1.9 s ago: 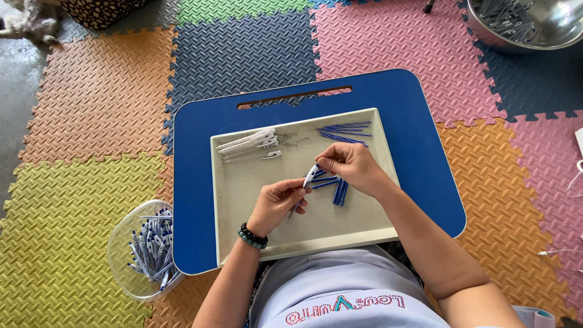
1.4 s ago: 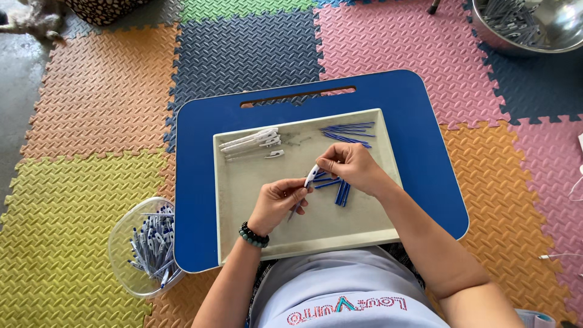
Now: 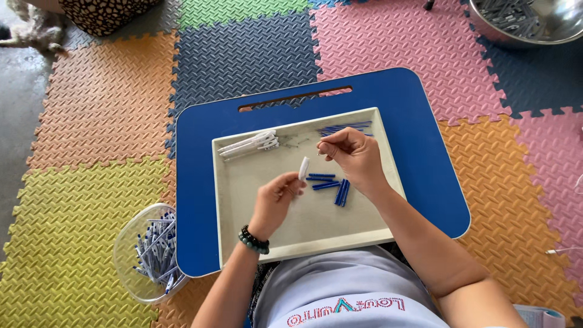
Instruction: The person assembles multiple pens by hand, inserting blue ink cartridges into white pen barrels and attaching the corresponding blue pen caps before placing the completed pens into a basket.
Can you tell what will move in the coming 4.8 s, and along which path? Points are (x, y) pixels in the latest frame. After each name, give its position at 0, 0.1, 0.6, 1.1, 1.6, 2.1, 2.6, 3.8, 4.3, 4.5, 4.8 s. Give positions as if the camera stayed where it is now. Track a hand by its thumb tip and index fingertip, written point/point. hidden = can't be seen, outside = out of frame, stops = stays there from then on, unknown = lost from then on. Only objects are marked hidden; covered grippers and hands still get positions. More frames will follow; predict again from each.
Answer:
blue ink cartridge: hidden hidden hidden (339, 137) (339, 140) (325, 160) (331, 153) hidden hidden hidden hidden
blue pen cap: (319, 179) (319, 179) (319, 179) (319, 179) (319, 179) (319, 179) (319, 179) (317, 156) (320, 156) (319, 158) (318, 162)
right hand: (320, 146)/(323, 141) (318, 148)/(321, 143) (312, 158)/(313, 154) (348, 146)/(347, 139) (354, 145)/(355, 144) (342, 152)/(342, 153) (340, 138)/(338, 138) (326, 155)/(325, 155) (324, 146)/(323, 142) (321, 149)/(320, 150) (319, 153)/(318, 158)

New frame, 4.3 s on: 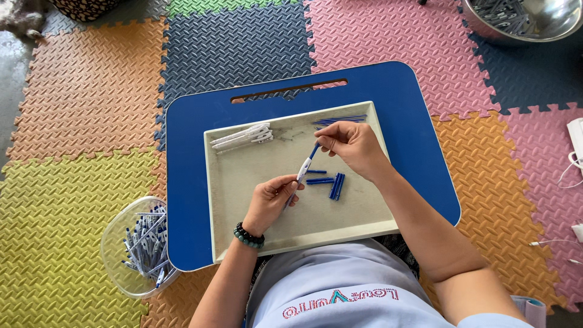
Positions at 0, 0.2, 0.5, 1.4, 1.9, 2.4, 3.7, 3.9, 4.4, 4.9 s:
white pen barrel: (302, 175) (301, 175) (300, 175) (298, 176) (197, 167) hidden hidden hidden hidden hidden
white pen barrel: hidden hidden hidden hidden hidden (236, 141) (303, 167) (303, 168) (299, 169) (293, 166)
left hand: (295, 184)/(300, 178) (295, 184)/(300, 177) (295, 183)/(299, 177) (294, 184)/(298, 178) (198, 180)/(199, 172) (208, 154)/(208, 143) (300, 181)/(302, 172) (301, 182)/(303, 173) (298, 181)/(300, 170) (291, 177)/(292, 161)
right hand: (319, 140)/(317, 136) (316, 143)/(315, 144) (314, 147)/(312, 152) (309, 155)/(308, 158) (310, 127)/(311, 125) (306, 143)/(310, 141) (306, 148)/(305, 140) (306, 150)/(304, 143) (329, 140)/(326, 134) (349, 145)/(351, 142)

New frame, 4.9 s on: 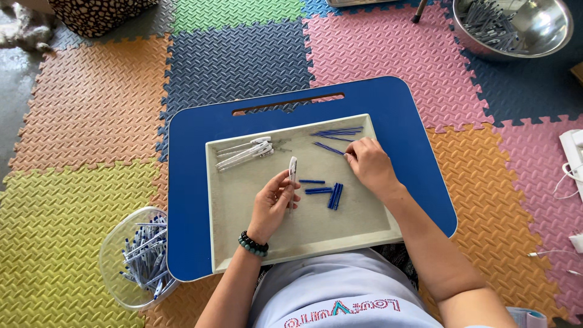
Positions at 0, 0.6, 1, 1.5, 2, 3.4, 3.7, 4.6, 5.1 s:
white pen barrel: (292, 177) (293, 179) (301, 182) (289, 177) (294, 182) (300, 181) (303, 182) (300, 179) (302, 188)
blue ink cartridge: (331, 149) (319, 156) (324, 158) (290, 156) (294, 158) hidden hidden hidden hidden
blue pen cap: (312, 181) (312, 181) (312, 181) (312, 181) (311, 150) (312, 155) (312, 155) (306, 160) (312, 162)
left hand: (290, 187)/(291, 172) (292, 189)/(293, 173) (298, 195)/(300, 180) (288, 187)/(289, 173) (292, 190)/(293, 176) (297, 193)/(299, 180) (299, 194)/(300, 181) (299, 193)/(299, 181) outside
right hand: (347, 156)/(349, 154) (338, 153)/(336, 155) (341, 147)/(338, 147) (311, 171)/(311, 168) (313, 153)/(312, 152) (314, 151)/(311, 142) (312, 150)/(311, 141) (309, 150)/(307, 148) (315, 153)/(313, 152)

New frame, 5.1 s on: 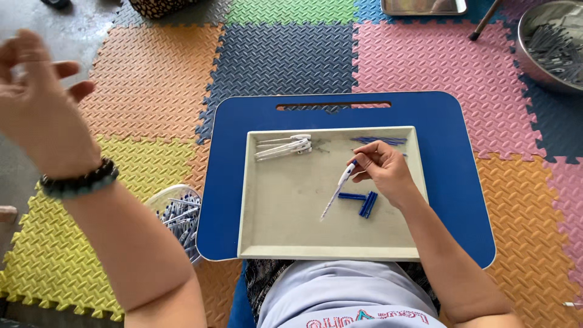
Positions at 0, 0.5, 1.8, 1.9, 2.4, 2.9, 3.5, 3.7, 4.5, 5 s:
white pen barrel: (339, 188) (341, 181) (179, 180) (169, 199) hidden hidden hidden hidden hidden hidden
blue pen cap: (353, 164) (356, 159) (181, 162) (175, 179) hidden hidden hidden hidden hidden hidden
white pen barrel: hidden hidden hidden hidden (286, 147) (292, 148) (333, 170) (334, 172) (329, 171) (332, 167)
left hand: (55, 41)/(53, 53) (330, 197)/(335, 189) (183, 200)/(183, 195) (169, 214)/(166, 208) (274, 152)/(278, 146) (278, 154)/(282, 148) (322, 183)/(329, 174) stops
right hand: (358, 155)/(355, 154) (361, 149)/(358, 147) (343, 146)/(342, 143) (335, 147)/(334, 145) (341, 156)/(343, 153) (362, 163)/(359, 153) (347, 158)/(348, 149) (347, 161)/(346, 155) (379, 155)/(382, 155) (382, 150)/(387, 152)

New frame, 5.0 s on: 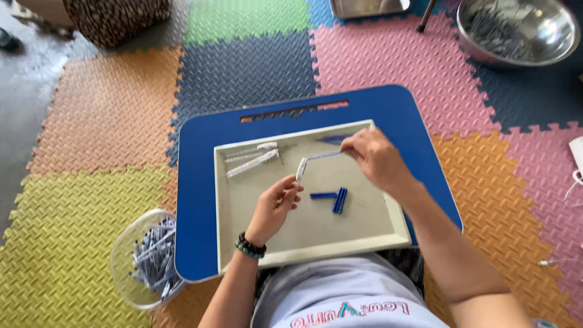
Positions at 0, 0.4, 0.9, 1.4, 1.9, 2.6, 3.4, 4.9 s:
white pen barrel: (299, 176) (306, 194) (296, 190) (297, 194) (296, 194) (294, 194) (255, 168) (308, 202)
blue ink cartridge: (324, 155) (317, 171) hidden hidden hidden hidden hidden hidden
blue pen cap: (323, 194) (323, 194) (323, 194) (319, 202) (318, 202) (303, 162) (313, 155) (320, 168)
left hand: (293, 195)/(296, 181) (298, 214)/(305, 200) (293, 203)/(296, 190) (295, 203)/(296, 190) (295, 205)/(296, 191) (294, 205)/(293, 191) (261, 187)/(252, 163) (304, 215)/(307, 196)
right hand: (341, 154)/(345, 155) (318, 166)/(319, 164) (320, 195)/(322, 190) (319, 199)/(326, 200) (321, 203)/(326, 201) (307, 169)/(297, 148) (310, 160)/(306, 137) (320, 166)/(317, 155)

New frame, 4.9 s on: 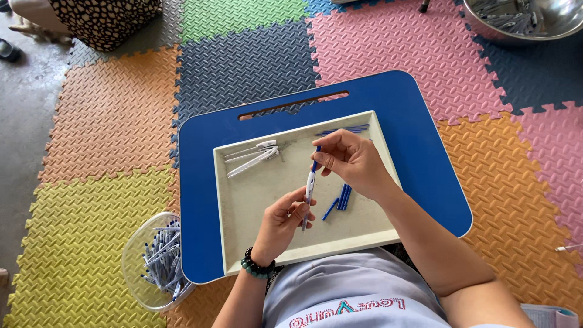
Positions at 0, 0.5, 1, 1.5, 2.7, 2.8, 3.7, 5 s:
white pen barrel: (309, 193) (307, 193) (306, 192) (230, 196) hidden hidden hidden hidden
blue pen cap: (316, 159) (317, 168) (314, 170) hidden hidden hidden hidden hidden
white pen barrel: (252, 163) (252, 163) (252, 163) (252, 163) (258, 163) (261, 160) (297, 178) (303, 182)
blue ink cartridge: hidden hidden hidden hidden hidden hidden (341, 137) (333, 156)
left hand: (305, 207)/(308, 187) (304, 206)/(308, 190) (304, 204)/(306, 191) (229, 214)/(229, 199) (250, 171)/(250, 164) (257, 172)/(257, 165) (296, 192)/(295, 183) (298, 198)/(299, 189)
right hand: (318, 156)/(314, 145) (317, 158)/(317, 156) (314, 166)/(313, 168) (312, 142)/(307, 137) (319, 151)/(315, 144) (315, 148)/(314, 143) (354, 139)/(355, 136) (349, 145)/(348, 145)

